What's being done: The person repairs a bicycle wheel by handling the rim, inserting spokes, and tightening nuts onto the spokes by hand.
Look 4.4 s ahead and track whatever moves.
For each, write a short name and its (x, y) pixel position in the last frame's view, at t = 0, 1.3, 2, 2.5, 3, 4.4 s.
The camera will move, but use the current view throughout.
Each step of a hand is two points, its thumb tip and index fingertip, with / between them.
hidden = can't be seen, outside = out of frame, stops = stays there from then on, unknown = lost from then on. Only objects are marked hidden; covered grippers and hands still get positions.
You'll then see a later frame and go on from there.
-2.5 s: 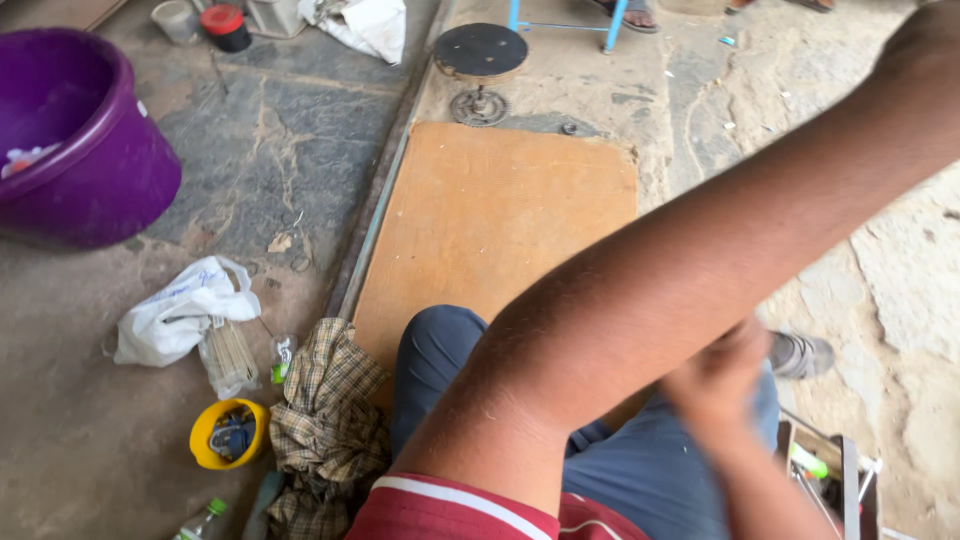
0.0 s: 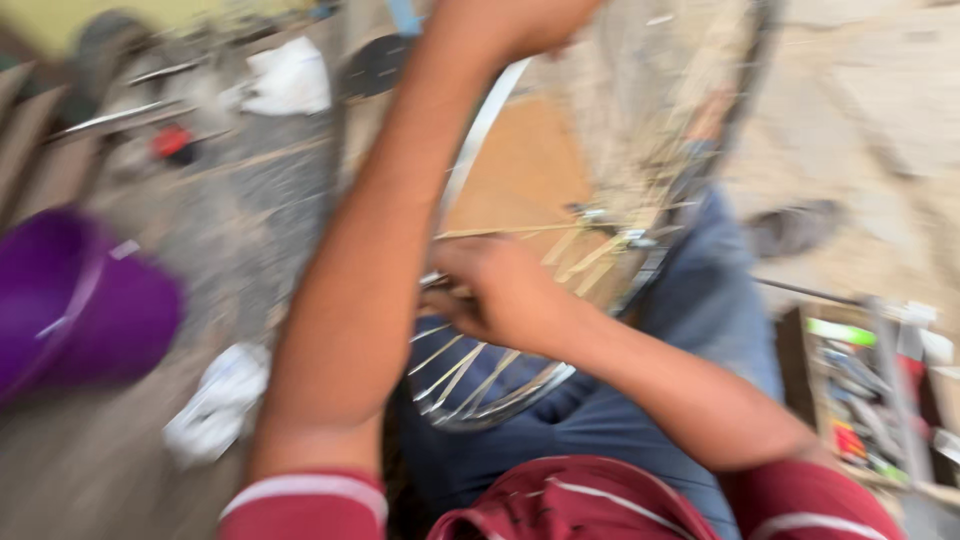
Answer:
green-rimmed spoked bicycle wheel: (600, 202) (560, 181) (564, 197) (569, 193) (554, 201) (571, 171)
round metal spoke wrench: (432, 282) (430, 271) (456, 284) (464, 292) (447, 275) (472, 278)
left hand: outside/(563, 27) outside outside outside outside outside
right hand: (428, 306)/(411, 269) (424, 304)/(410, 249) (443, 307)/(430, 278) (468, 315)/(447, 305) (418, 290)/(431, 267) (461, 312)/(456, 274)

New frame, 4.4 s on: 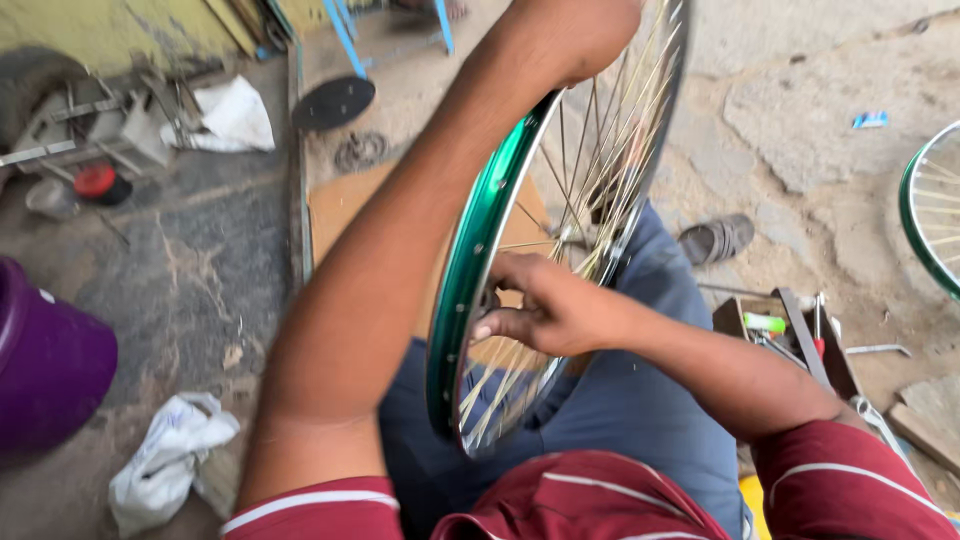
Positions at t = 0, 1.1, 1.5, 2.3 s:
green-rimmed spoked bicycle wheel: (562, 210) (575, 232) (563, 225) (566, 231)
round metal spoke wrench: (487, 305) (498, 290) (491, 302) (498, 284)
left hand: (602, 28)/(593, 35) (651, 9)/(632, 8) (638, 3)/(620, 10) (650, 8)/(637, 12)
right hand: (478, 337)/(471, 302) (488, 323)/(473, 314) (489, 319)/(462, 296) (478, 304)/(477, 278)

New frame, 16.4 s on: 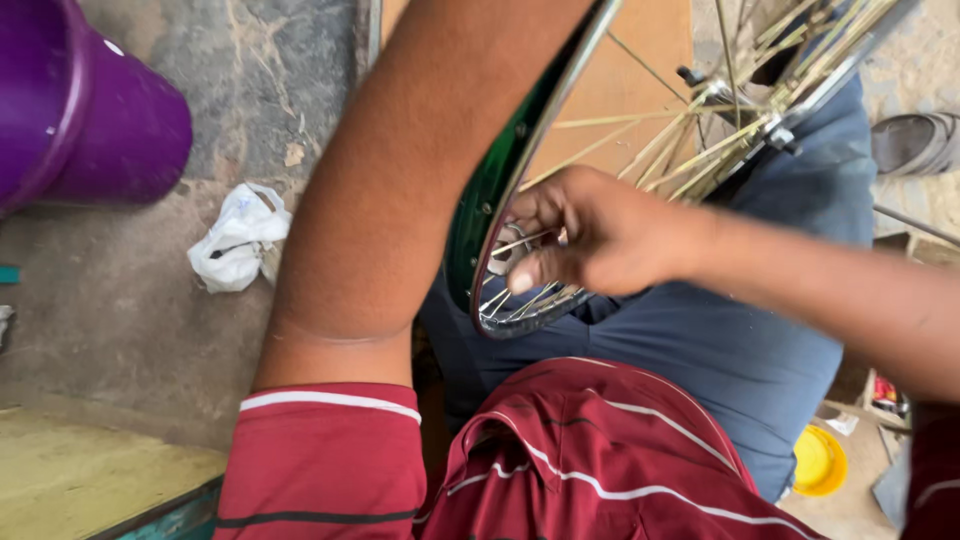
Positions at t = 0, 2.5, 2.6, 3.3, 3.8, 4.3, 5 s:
green-rimmed spoked bicycle wheel: hidden (733, 81) (749, 70) (751, 71) (752, 72) (747, 73) (754, 64)
round metal spoke wrench: (510, 247) (545, 285) (558, 305) (559, 283) (576, 286) (579, 293) (575, 297)
right hand: (516, 290)/(503, 277) (536, 281)/(536, 295) (568, 321)/(548, 296) (558, 311)/(550, 274) (573, 334)/(559, 278) (586, 339)/(584, 299) (559, 296)/(556, 273)

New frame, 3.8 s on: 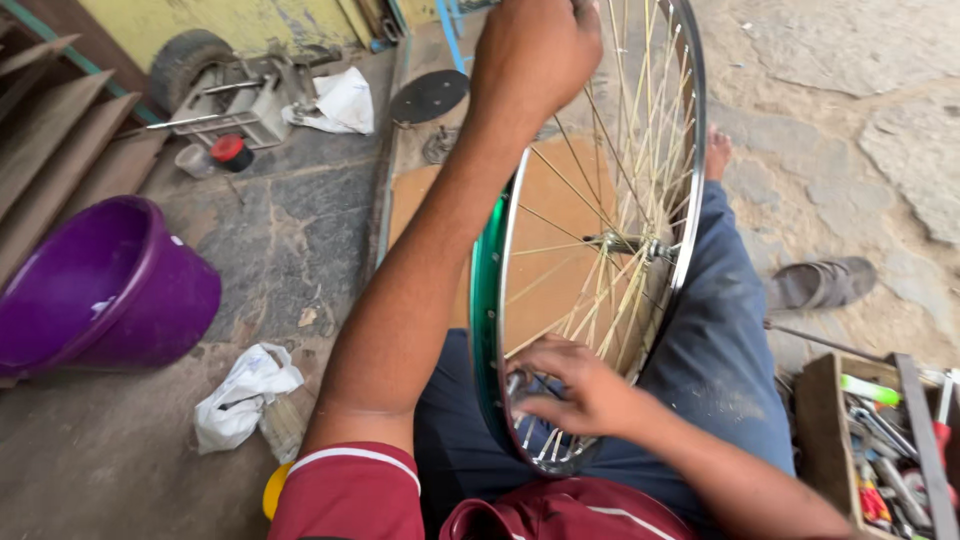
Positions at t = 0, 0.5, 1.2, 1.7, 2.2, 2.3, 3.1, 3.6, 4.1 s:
green-rimmed spoked bicycle wheel: (600, 233) (595, 234) (597, 228) (635, 232) (635, 231) (640, 232) (638, 227) (626, 229) (618, 237)
round metal spoke wrench: (519, 384) (517, 384) (522, 395) (505, 335) (503, 341) (507, 344) (499, 341) stops
left hand: (581, 5)/(569, 15) outside (592, 6)/(576, 10) (648, 21)/outside (668, 20)/(655, 2) (673, 17)/(662, 2) (631, 21)/(631, 6) (615, 29)/(621, 14) (616, 30)/(619, 19)
right hand: (523, 424)/(504, 378) (528, 422)/(519, 388) (510, 396)/(504, 376) (513, 379)/(481, 342) (516, 384)/(485, 357) (502, 392)/(480, 334) (515, 354)/(483, 323) (510, 376)/(483, 332) (512, 353)/(495, 311)

